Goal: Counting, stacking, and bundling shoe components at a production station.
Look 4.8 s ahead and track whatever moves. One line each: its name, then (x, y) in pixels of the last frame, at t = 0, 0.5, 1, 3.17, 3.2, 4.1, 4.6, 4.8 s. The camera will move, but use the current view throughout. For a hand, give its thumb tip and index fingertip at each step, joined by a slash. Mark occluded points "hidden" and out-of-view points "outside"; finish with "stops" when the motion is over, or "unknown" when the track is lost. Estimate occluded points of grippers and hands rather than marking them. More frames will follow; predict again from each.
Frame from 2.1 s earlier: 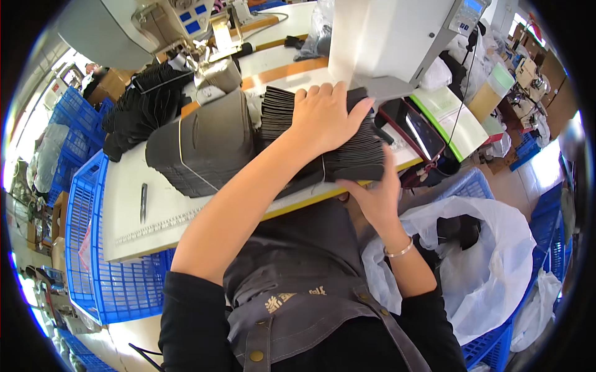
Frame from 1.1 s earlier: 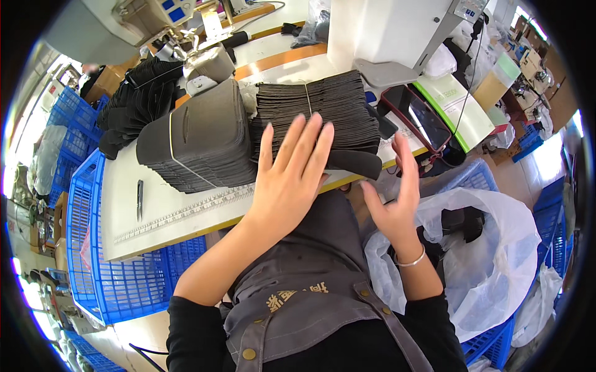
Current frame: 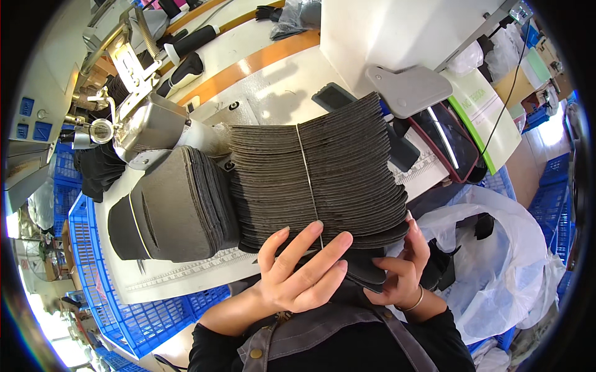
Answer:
left hand: (332, 261)/(334, 264) (330, 255)/(342, 258) (332, 269)/(339, 270) (341, 246)/(338, 250) (342, 246)/(338, 249) (343, 245)/(349, 237) stops
right hand: (359, 276)/(377, 258) (367, 275)/(382, 265) (365, 275)/(382, 267) (387, 244)/(390, 243) (387, 245)/(390, 244) (392, 235)/(386, 226) (394, 236)/(386, 236) (392, 238)/(386, 237)

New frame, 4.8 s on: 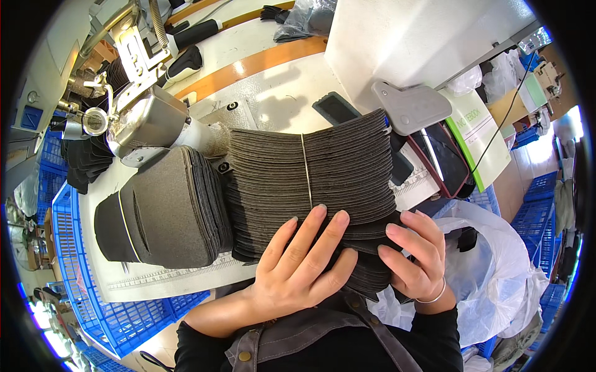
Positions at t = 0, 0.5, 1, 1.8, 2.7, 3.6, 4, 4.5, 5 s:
left hand: (341, 257)/(345, 250) (339, 256)/(354, 250) (341, 255)/(355, 243) (342, 254)/(351, 245) (328, 246)/(346, 227) (334, 246)/(344, 230) (332, 246)/(344, 229) (327, 250)/(344, 228) (326, 249)/(347, 219)
right hand: (385, 250)/(381, 249) (385, 262)/(383, 258) (389, 226)/(386, 216) (385, 236)/(385, 226) (386, 211)/(385, 200) (384, 231)/(382, 218) (381, 229)/(381, 217) (378, 234)/(384, 228) (384, 202)/(385, 186)

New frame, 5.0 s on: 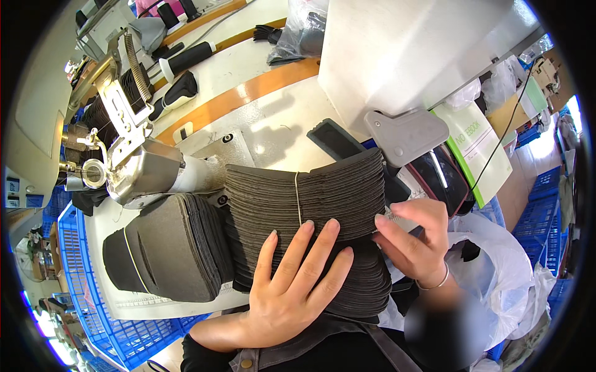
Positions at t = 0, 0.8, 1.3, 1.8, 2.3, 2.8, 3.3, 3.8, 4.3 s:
left hand: (323, 278)/(342, 251) (328, 276)/(341, 251) (319, 274)/(341, 241) stops
right hand: (380, 230)/(379, 219) (378, 247)/(378, 240) (378, 256)/(383, 247) (380, 227)/(380, 217) (382, 236)/(381, 226) (379, 233)/(381, 223) (378, 233)/(380, 226) (380, 233)/(383, 227) (387, 247)/(382, 236)

